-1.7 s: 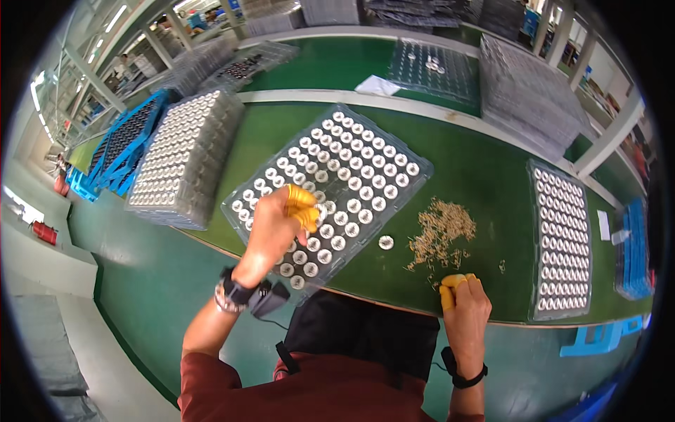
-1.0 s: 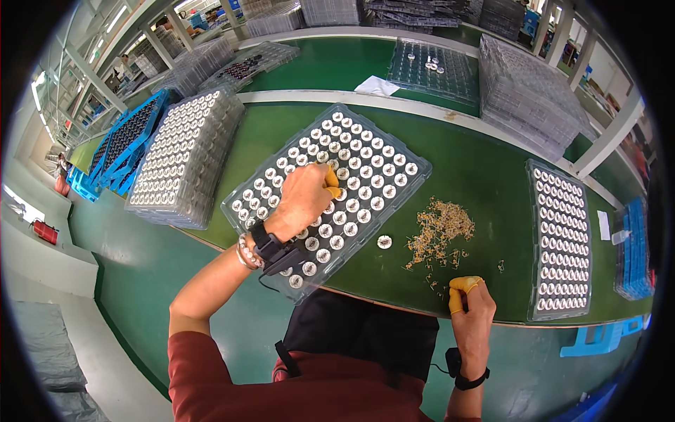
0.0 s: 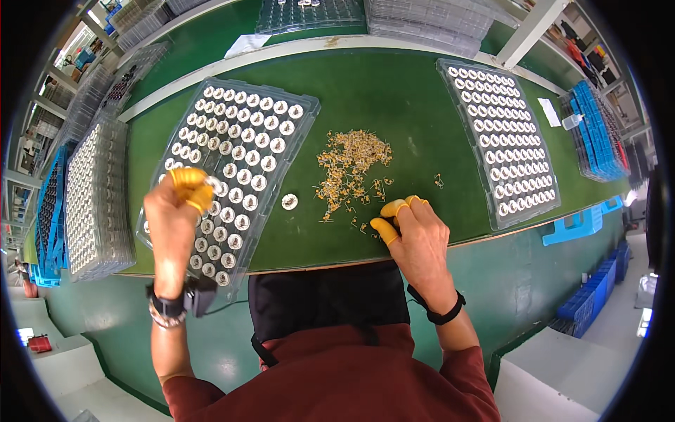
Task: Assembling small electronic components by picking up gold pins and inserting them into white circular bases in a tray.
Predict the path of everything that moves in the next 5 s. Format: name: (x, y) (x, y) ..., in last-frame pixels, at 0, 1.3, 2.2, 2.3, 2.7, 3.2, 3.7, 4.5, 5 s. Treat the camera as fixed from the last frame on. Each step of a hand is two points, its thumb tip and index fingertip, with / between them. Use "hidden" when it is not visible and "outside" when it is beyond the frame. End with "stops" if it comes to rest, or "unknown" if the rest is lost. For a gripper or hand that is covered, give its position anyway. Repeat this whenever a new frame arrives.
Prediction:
white circular base: (217, 187) (347, 275) (330, 268) (330, 267) (339, 271) (354, 275) (362, 285) (358, 279) (356, 279)
left hand: (204, 190)/(202, 179) (343, 277)/(344, 267) (328, 271)/(329, 251) (329, 271)/(331, 251) (336, 270)/(341, 257) (354, 274)/(354, 262) (360, 273)/(366, 271) (357, 281)/(355, 265) (357, 283)/(349, 267)
right hand: (381, 221)/(392, 215) (355, 269)/(361, 261) (389, 231)/(391, 220) (390, 229)/(391, 219) (397, 245)/(396, 233) (391, 247)/(392, 239) (370, 269)/(372, 263) (369, 274)/(373, 265) (365, 273)/(371, 264)

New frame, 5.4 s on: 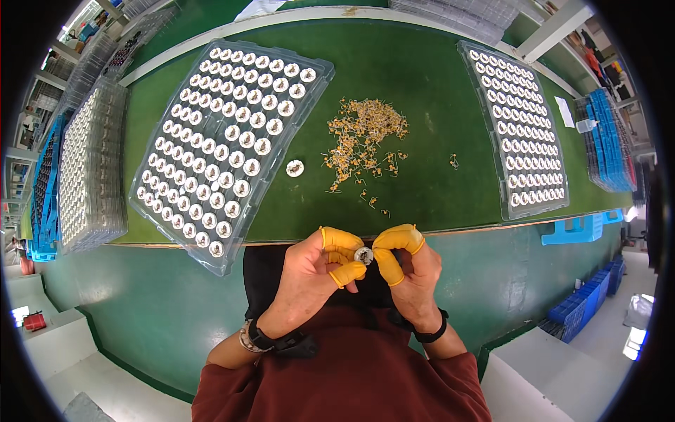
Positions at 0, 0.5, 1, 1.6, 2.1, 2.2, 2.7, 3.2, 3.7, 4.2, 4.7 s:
white circular base: (364, 256) (362, 256) (358, 257) (358, 260) (352, 258) (351, 258) (353, 265) (244, 201) (216, 126) stops
left hand: (362, 267)/(359, 245) (360, 264)/(358, 245) (358, 266)/(357, 248) (358, 268)/(358, 252) (352, 263)/(353, 248) (353, 264)/(354, 249) (358, 271)/(357, 258) (246, 203)/(245, 193) (218, 125)/(214, 122) (192, 120)/(191, 113) (189, 117)/(181, 111)
right hand: (372, 252)/(381, 241) (372, 253)/(380, 247) (365, 256)/(372, 250) (361, 262)/(370, 251) (356, 265)/(364, 252) (357, 267)/(363, 252) (359, 277)/(362, 259) (393, 219)/(401, 214) (397, 220)/(404, 216) (404, 218)/(409, 213) (407, 219)/(414, 213)

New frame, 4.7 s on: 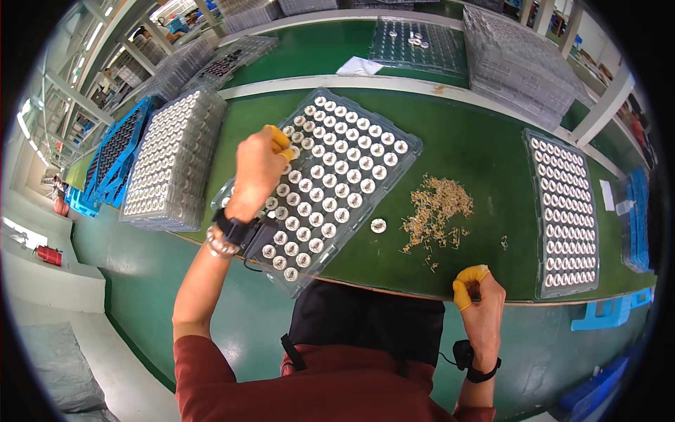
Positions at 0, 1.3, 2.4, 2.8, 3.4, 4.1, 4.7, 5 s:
white circular base: (293, 152) (412, 301) (397, 288) (398, 284) (405, 291) (409, 298) (416, 302) (416, 307)
small gold pin: (433, 267) (433, 267) (433, 267) hidden hidden (461, 279) (439, 293) (426, 301)
left hand: (292, 151)/(286, 144) (404, 309)/(406, 295) (389, 293)/(397, 276) (388, 286)/(400, 273) (398, 293)/(405, 281) (402, 301)/(409, 290) (408, 307)/(411, 295) (408, 311)/(412, 302)
right hand: (457, 284)/(463, 280) (414, 299)/(424, 293) (425, 287)/(435, 280) (450, 272)/(457, 263) (459, 270)/(464, 260) (462, 287)/(470, 276) (452, 286)/(459, 280) (423, 306)/(431, 298)

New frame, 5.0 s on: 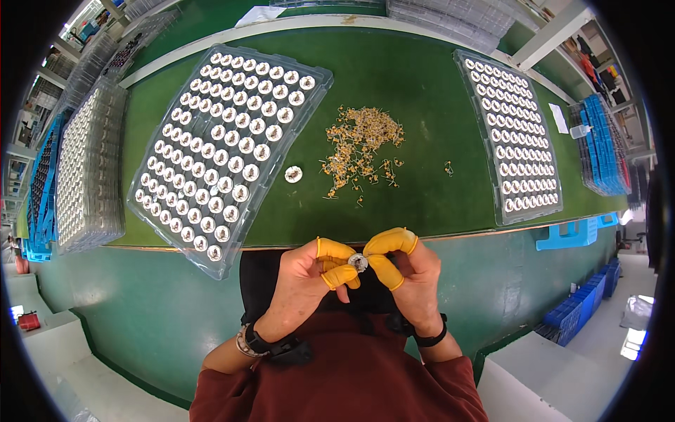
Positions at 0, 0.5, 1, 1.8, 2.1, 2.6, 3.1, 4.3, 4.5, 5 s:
white circular base: (358, 263) (355, 264) (353, 264) (258, 226) (177, 142) hidden hidden (194, 119) stops
white circular base: (186, 118) (186, 118) (186, 118) (186, 118) hidden hidden hidden (341, 247) stops
left hand: (352, 267)/(354, 255) (352, 268)/(353, 257) (351, 269)/(351, 258) (259, 223)/(261, 214) (178, 143)/(178, 140) (205, 126)/(204, 121) (193, 120)/(190, 118) (336, 253)/(332, 237) stops
right hand: (368, 258)/(375, 247) (367, 259)/(372, 252) (364, 260)/(367, 256) (362, 213)/(373, 201) (372, 206)/(381, 203) (382, 209)/(386, 204) (387, 212)/(392, 205) (352, 246)/(360, 237) (356, 247)/(361, 240) (357, 245)/(362, 243)

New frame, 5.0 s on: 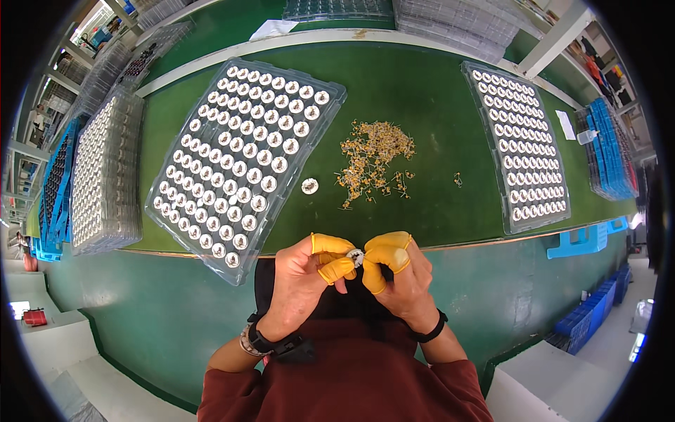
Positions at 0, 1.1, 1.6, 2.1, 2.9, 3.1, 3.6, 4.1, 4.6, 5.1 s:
white circular base: (355, 257) (332, 206) (333, 209) (345, 232) (354, 249) (352, 249) (349, 252) (354, 258) stops
left hand: (350, 263)/(350, 247) (335, 238)/(331, 223) (329, 223)/(323, 206) (340, 234)/(333, 223) (357, 251)/(359, 236) (354, 252)/(358, 236) (354, 254)/(353, 240) (357, 266)/(347, 248) (355, 265)/(351, 249) (351, 265)/(348, 251)
right hand: (368, 254)/(374, 252) (363, 221)/(366, 214) (377, 209)/(388, 210) (378, 234)/(375, 225) (364, 252)/(368, 240) (365, 251)/(369, 240) (361, 256)/(366, 244) (367, 254)/(370, 247) (366, 255)/(371, 247) (363, 260)/(362, 254)

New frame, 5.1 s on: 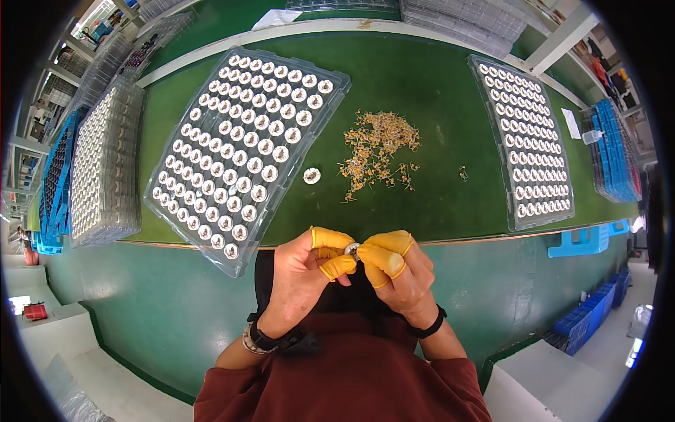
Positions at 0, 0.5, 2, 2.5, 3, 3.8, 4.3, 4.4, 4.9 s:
white circular base: (353, 251) (357, 263) (205, 122) hidden hidden hidden hidden hidden hidden
white circular base: (195, 114) (195, 114) hidden (206, 115) (183, 122) (307, 227) (323, 232) stops
left hand: (352, 258)/(349, 243) (358, 272)/(352, 257) (201, 121)/(199, 116) (194, 117)/(190, 112) (174, 121)/(172, 111) (301, 234)/(304, 214) (318, 239)/(321, 223) (320, 240)/(324, 223) (322, 242)/(327, 224)
right hand: (365, 252)/(365, 247) (359, 264)/(370, 251) (429, 201)/(432, 193) (435, 196)/(438, 186) (397, 209)/(398, 194) (394, 204)/(397, 181) (400, 201)/(403, 176) (393, 210)/(394, 188) (392, 239)/(386, 218)

